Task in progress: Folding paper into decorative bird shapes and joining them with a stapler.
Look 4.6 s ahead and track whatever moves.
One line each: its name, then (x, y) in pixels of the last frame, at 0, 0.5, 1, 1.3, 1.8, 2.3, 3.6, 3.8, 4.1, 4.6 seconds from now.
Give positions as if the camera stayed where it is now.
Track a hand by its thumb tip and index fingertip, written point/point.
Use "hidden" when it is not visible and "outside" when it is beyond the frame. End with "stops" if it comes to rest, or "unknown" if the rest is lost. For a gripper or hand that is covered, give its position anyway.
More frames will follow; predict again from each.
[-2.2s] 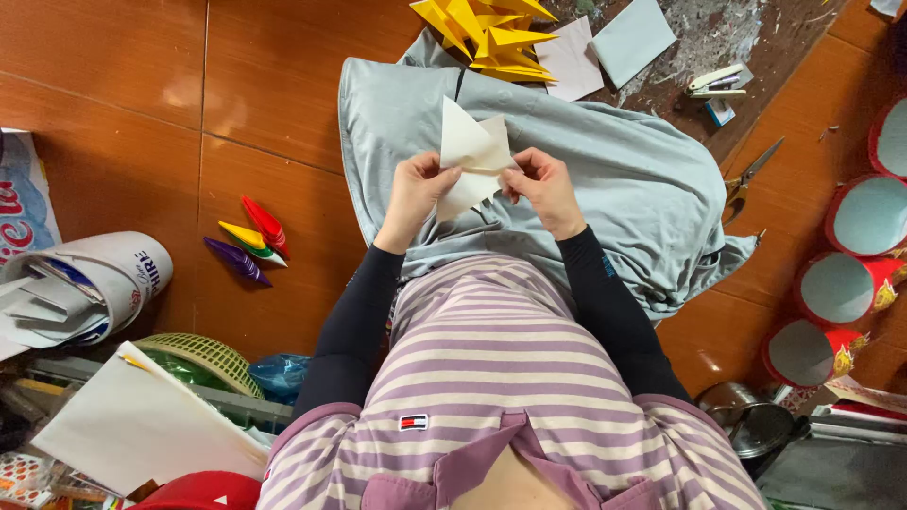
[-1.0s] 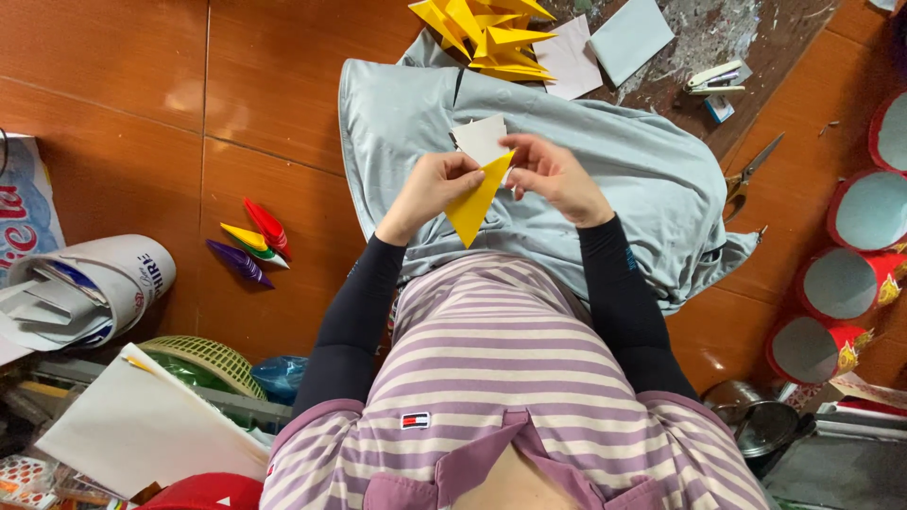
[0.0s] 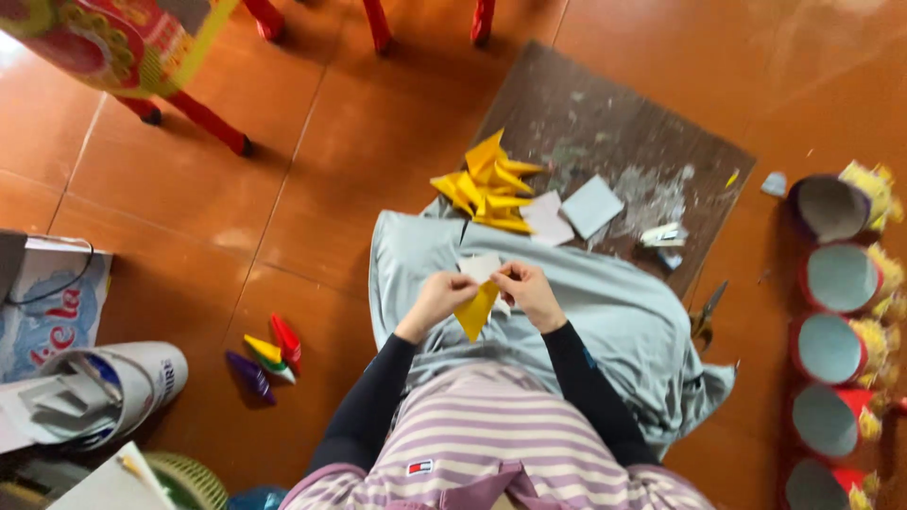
yellow folded paper piece: (476, 309) (462, 278) (467, 286) (469, 292) (483, 281) (485, 284) (514, 280) (524, 218) (506, 205) (506, 205)
left hand: (475, 287)/(476, 287) (466, 272)/(469, 258) (460, 296)/(487, 273) (484, 281)/(489, 295) (494, 272)/(495, 285) (492, 266)/(493, 282) (482, 308)/(480, 309) (467, 308)/(469, 311) (451, 290)/(453, 293) (469, 286)/(466, 254)
right hand: (493, 275)/(493, 281) (492, 265)/(493, 264) (508, 266)/(498, 268) (500, 268)/(486, 257) (504, 247)/(493, 246) (505, 241)/(499, 241) (530, 256)/(530, 264) (552, 223)/(549, 220) (493, 296)/(507, 296) (499, 307)/(499, 301)

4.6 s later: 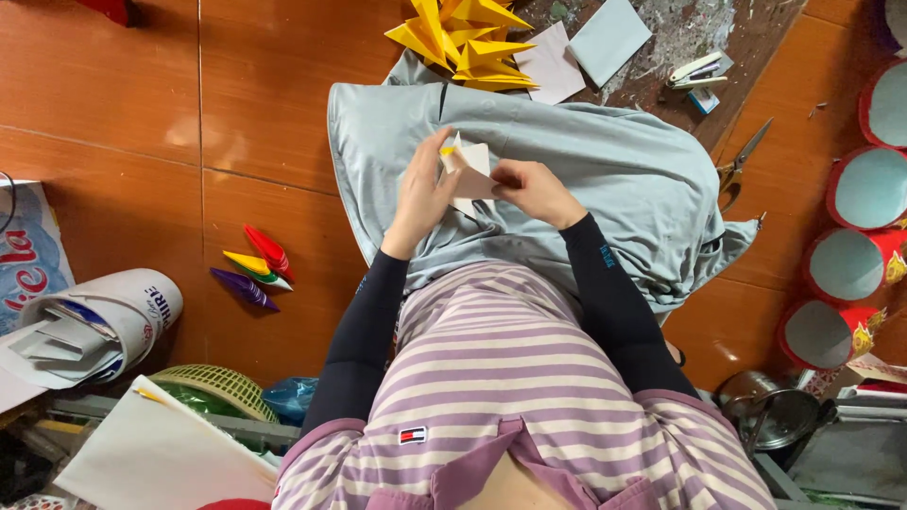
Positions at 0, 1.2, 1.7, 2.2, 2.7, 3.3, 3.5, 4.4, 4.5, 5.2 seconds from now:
yellow folded paper piece: (469, 173) (452, 151) (462, 172) stops
left hand: (456, 171)/(449, 131) (429, 150)/(426, 139) (432, 157)/(444, 155) (413, 151)/(425, 147) (425, 156)/(431, 150) (435, 162)/(435, 160) (434, 163)/(434, 162) (432, 159)/(433, 159) (433, 161)/(433, 162) (450, 171)/(453, 163)
right hand: (494, 191)/(494, 183) (471, 174)/(460, 164) (490, 151)/(485, 137) (507, 139)/(500, 133) (492, 150)/(488, 126) (488, 150)/(485, 143) stops

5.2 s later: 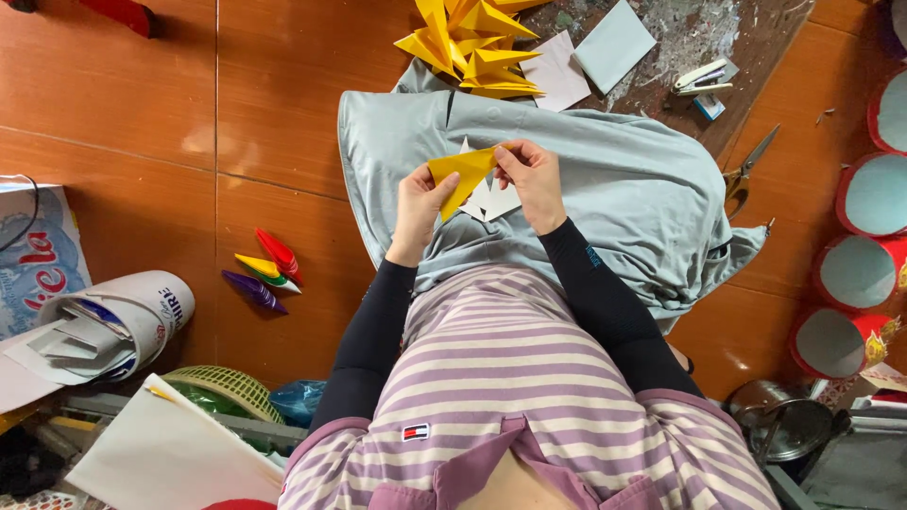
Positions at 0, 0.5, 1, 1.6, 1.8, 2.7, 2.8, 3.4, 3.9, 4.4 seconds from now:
yellow folded paper piece: (463, 176) (458, 190) (472, 207) (487, 168) (488, 162) (456, 186) (453, 189) (474, 172) (470, 194) (473, 210)
left hand: (455, 174)/(459, 166) (442, 185)/(452, 176) (468, 220)/(487, 186) (484, 183)/(492, 189) (487, 176)/(488, 188) (459, 169)/(465, 188) (458, 172)/(464, 190) (461, 171)/(473, 184) (473, 175)/(476, 174) (483, 185)/(485, 189)
right hand: (499, 150)/(494, 150) (504, 173)/(501, 168) (512, 190)/(500, 191) (488, 173)/(479, 165) (490, 162)/(485, 167) (501, 118)/(496, 125) (514, 106)/(507, 114) (495, 126)/(491, 133) (477, 155)/(478, 163) (494, 175)/(490, 178)

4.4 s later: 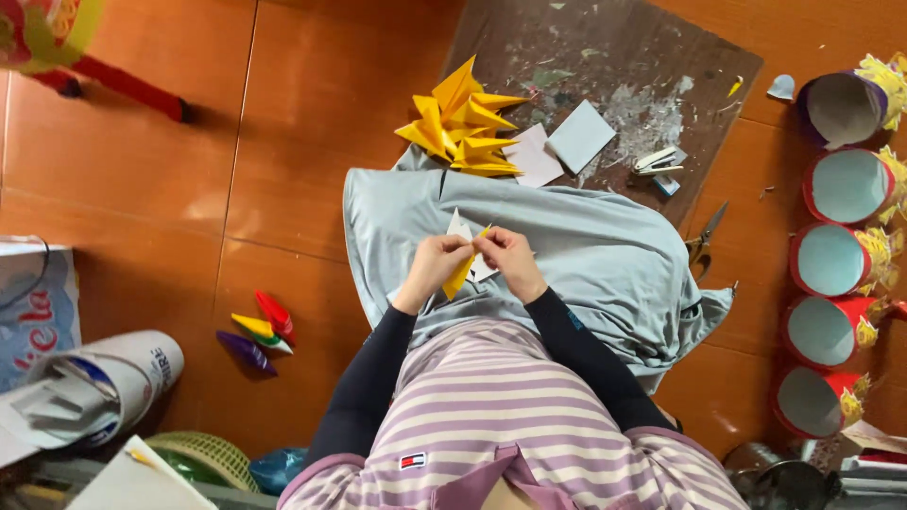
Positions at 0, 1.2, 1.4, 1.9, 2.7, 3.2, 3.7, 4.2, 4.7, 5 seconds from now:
yellow folded paper piece: hidden (474, 249) (471, 224) (491, 218) (465, 207) (465, 216) (460, 223) (473, 232) (472, 250) (477, 250)
left hand: (469, 248)/(471, 252) (468, 240)/(469, 236) (449, 217)/(453, 215) (455, 234)/(459, 213) (442, 214)/(426, 184) (449, 225)/(450, 216) (449, 234)/(446, 222) (446, 234)/(443, 220) (464, 239)/(464, 236) (459, 244)/(462, 242)
right hand: (478, 239)/(475, 241) (486, 247)/(486, 244) (487, 231)/(486, 221) (491, 203)/(488, 212) (495, 213)/(490, 207) (495, 226)/(493, 214) (493, 228)/(489, 218) (501, 221)/(502, 214) (512, 206)/(516, 204) (490, 227)/(490, 228)

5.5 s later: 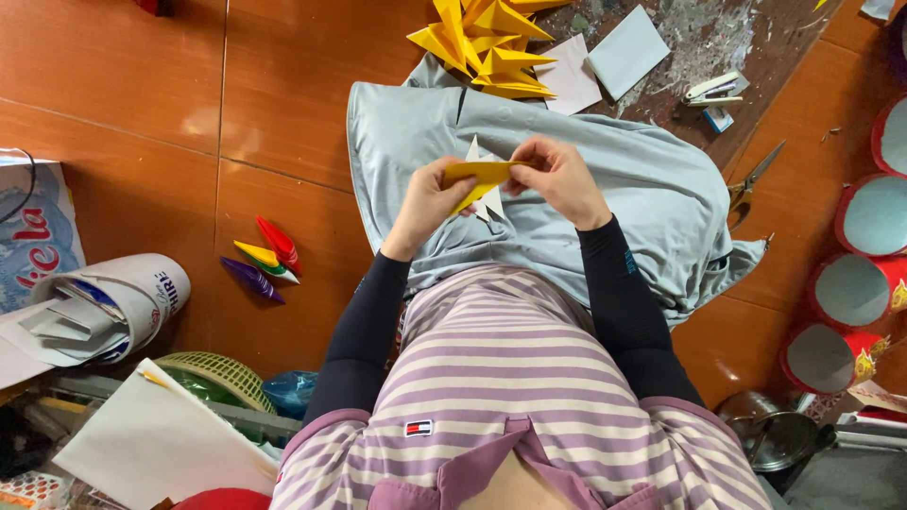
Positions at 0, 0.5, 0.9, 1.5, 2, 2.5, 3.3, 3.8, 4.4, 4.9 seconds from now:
yellow folded paper piece: (478, 178) (475, 216) (492, 177) (499, 176) (486, 176) (507, 60) hidden hidden hidden hidden
yellow folded paper piece: hidden hidden hidden hidden hidden (480, 177) (470, 170) (469, 180) (465, 188) (463, 150)
left hand: (472, 181)/(476, 172) (481, 196)/(501, 199) (491, 191)/(495, 199) (491, 188)/(491, 208) (471, 184)/(475, 202) (440, 162)/(453, 161) (445, 153)/(460, 143) (452, 164)/(462, 141) (450, 159)/(456, 159) (454, 168)/(451, 153)
right hand: (514, 165)/(511, 161) (509, 191)/(501, 198) (501, 172)/(492, 167) (510, 154)/(507, 161) (498, 143)/(497, 151) (499, 155)/(507, 167) (498, 179)/(503, 189) (500, 176)/(502, 185) (501, 169)/(495, 188) (495, 175)/(492, 158)

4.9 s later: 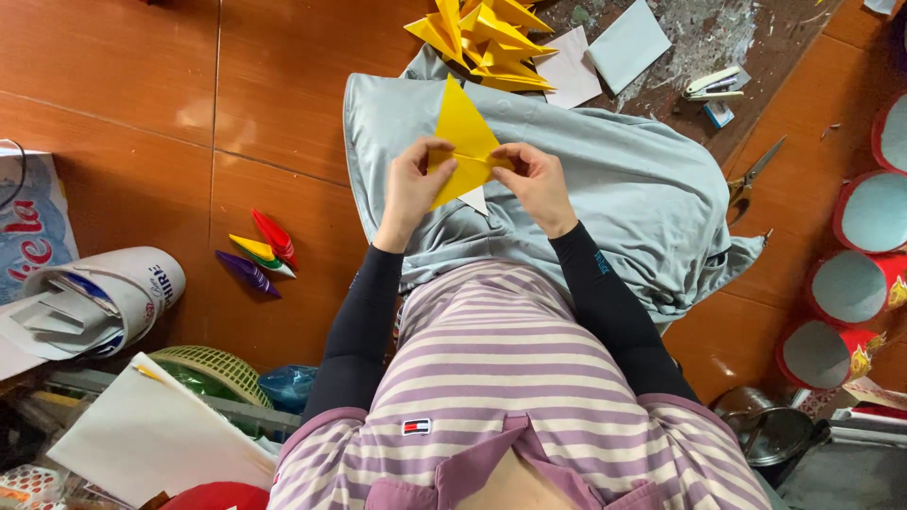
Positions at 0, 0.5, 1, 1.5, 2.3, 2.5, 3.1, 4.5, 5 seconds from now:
yellow folded paper piece: (462, 146) (461, 170) (447, 176) (457, 203) (473, 188) (476, 188) (505, 174) (487, 53) hidden
left hand: (453, 164)/(450, 149) (452, 175)/(446, 163) (437, 173)/(435, 172) (436, 207)/(456, 204) (476, 189)/(481, 202) (478, 192)/(478, 208) (492, 194)/(488, 206) (432, 195)/(438, 175) outside/(589, 490)
right hand: (494, 172)/(492, 154) (494, 176)/(499, 168) (516, 165)/(518, 163) (505, 186)/(497, 186) (483, 173)/(476, 171) (489, 164)/(482, 166) (538, 127)/(551, 138) (541, 96)/(534, 77) (507, 152)/(493, 132)

